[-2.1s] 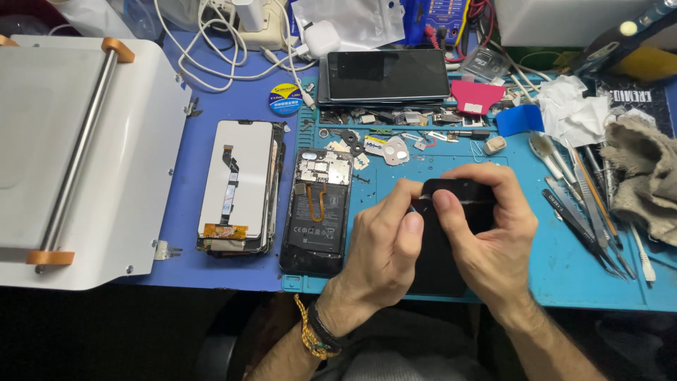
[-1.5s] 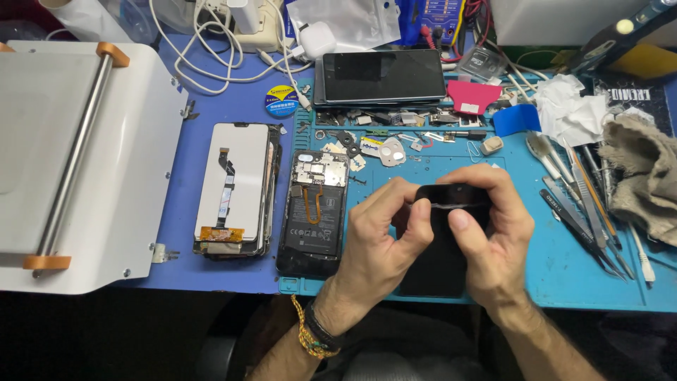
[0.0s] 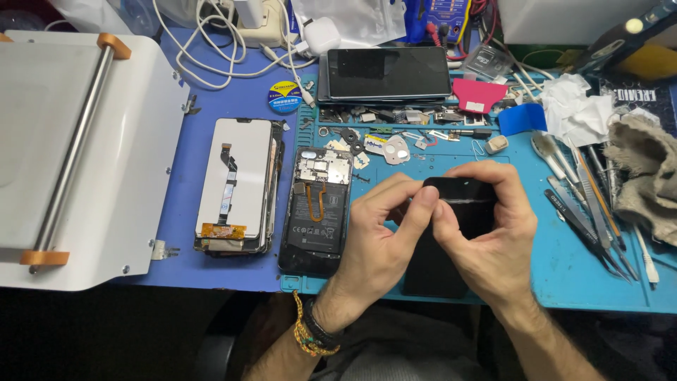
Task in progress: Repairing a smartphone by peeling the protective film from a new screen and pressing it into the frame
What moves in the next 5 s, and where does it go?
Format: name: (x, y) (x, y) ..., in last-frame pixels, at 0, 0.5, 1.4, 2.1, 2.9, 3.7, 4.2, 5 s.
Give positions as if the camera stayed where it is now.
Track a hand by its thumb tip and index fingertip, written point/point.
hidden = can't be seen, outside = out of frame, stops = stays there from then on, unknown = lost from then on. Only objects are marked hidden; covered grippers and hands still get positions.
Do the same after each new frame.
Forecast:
left hand: (430, 192)/(434, 215) (423, 204)/(444, 200) (426, 205)/(443, 204) (437, 203)/(447, 198) (436, 203)/(446, 198) (440, 204)/(450, 196) (440, 200)/(453, 201) (443, 203)/(457, 194)
right hand: (436, 198)/(456, 177) (440, 192)/(458, 179) (444, 191)/(455, 175) (457, 196)/(458, 177) (461, 196)/(457, 176) (467, 204)/(462, 177) (456, 202)/(485, 176) (459, 204)/(492, 181)

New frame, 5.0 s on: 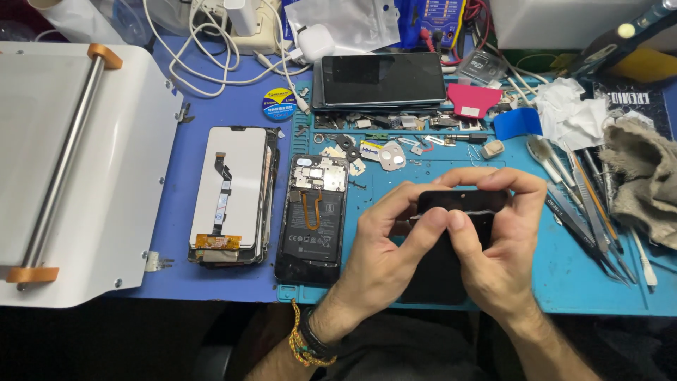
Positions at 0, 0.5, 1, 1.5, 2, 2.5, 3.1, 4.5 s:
black smartphone screen panel: (447, 244) (444, 246) (450, 244) (451, 245) (455, 246) (462, 246) (463, 245) (452, 243)
left hand: (439, 212)/(453, 202) (446, 219)/(458, 200) (457, 216)/(459, 202) (450, 225)/(461, 203) (470, 210)/(470, 203) (459, 215)/(470, 208) (474, 219)/(469, 211) (477, 217)/(468, 216)
right hand: (455, 213)/(488, 188) (465, 204)/(471, 181) (471, 216)/(494, 193) (465, 209)/(487, 185) (480, 225)/(491, 193) (490, 210)/(496, 191) (498, 223)/(494, 192) (493, 193)/(495, 211)

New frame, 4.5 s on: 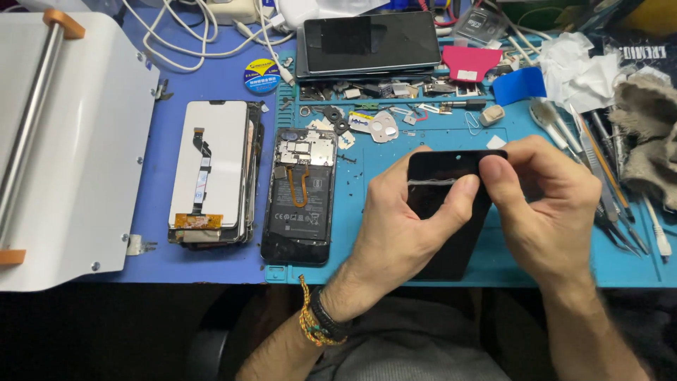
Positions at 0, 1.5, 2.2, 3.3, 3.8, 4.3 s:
black smartphone screen panel: (446, 214) (450, 223) stops
left hand: (471, 181)/(463, 182) (493, 184)/(474, 188) (465, 185)/(473, 181) (484, 192)/(462, 191) (468, 192)/(462, 186) (477, 195)/(463, 180)
right hand: (491, 158)/(494, 179) (498, 185)/(490, 200) (497, 183)/(486, 195) (494, 198)/(477, 193) (489, 188)/(478, 195) (510, 189)/(478, 190)

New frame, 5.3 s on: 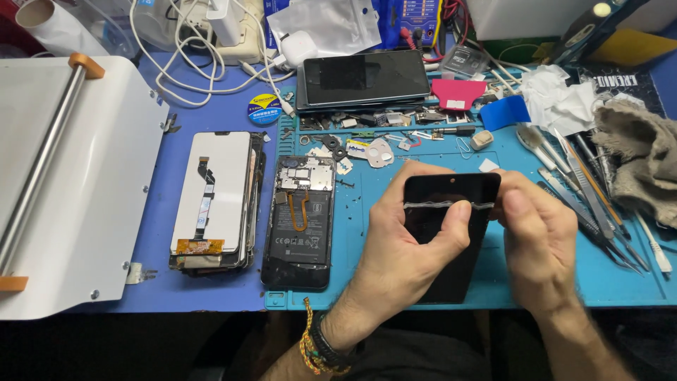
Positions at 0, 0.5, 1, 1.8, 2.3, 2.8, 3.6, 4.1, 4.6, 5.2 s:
left hand: (466, 205)/(458, 191) (457, 196)/(460, 189) (449, 206)/(455, 186) (435, 207)/(450, 188) (445, 206)/(452, 190) (429, 195)/(448, 186) (423, 199)/(442, 187) (431, 207)/(439, 189) (423, 200)/(438, 189) (411, 196)/(444, 185)
right hand: (504, 196)/(479, 206) (481, 209)/(474, 206) (472, 201)/(475, 208) (462, 199)/(475, 209) (480, 204)/(477, 204) (456, 203)/(471, 205) (451, 203)/(463, 195) (459, 189)/(462, 199) (451, 209)/(458, 198) (440, 205)/(457, 203)

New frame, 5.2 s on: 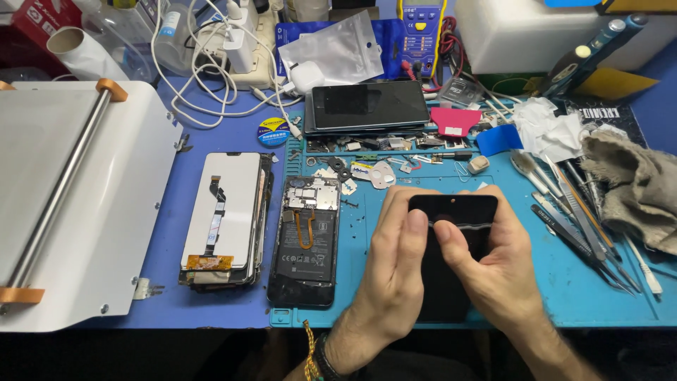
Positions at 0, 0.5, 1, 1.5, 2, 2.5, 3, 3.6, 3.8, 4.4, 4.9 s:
left hand: (419, 216)/(448, 206) (430, 230)/(447, 204) (421, 216)/(457, 196) (421, 228)/(459, 194) (418, 222)/(456, 200) (409, 227)/(453, 200) (421, 223)/(415, 235) (416, 222)/(427, 227) (407, 221)/(416, 232) (423, 230)/(419, 243) (405, 217)/(409, 244)
right hand: (443, 225)/(459, 223) (457, 219)/(460, 224) (441, 228)/(458, 221) (437, 222)/(457, 222) (442, 228)/(457, 222) (431, 224)/(451, 212) (437, 226)/(456, 219) (427, 220)/(434, 194) (425, 224)/(433, 193) (434, 230)/(463, 188) (427, 221)/(455, 191)

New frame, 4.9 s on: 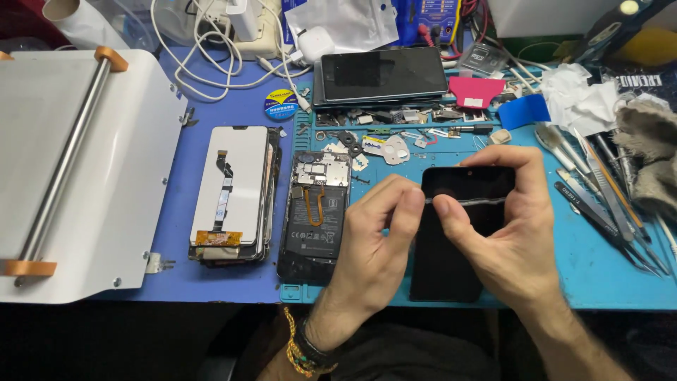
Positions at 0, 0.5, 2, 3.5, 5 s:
left hand: (420, 194)/(422, 222) (429, 204)/(436, 211) (436, 208)/(446, 214) (436, 209)/(443, 216) (429, 199)/(434, 225)
right hand: (441, 198)/(473, 166) (451, 192)/(478, 165) (455, 203)/(477, 169) (459, 208)/(488, 172) (438, 208)/(482, 167)

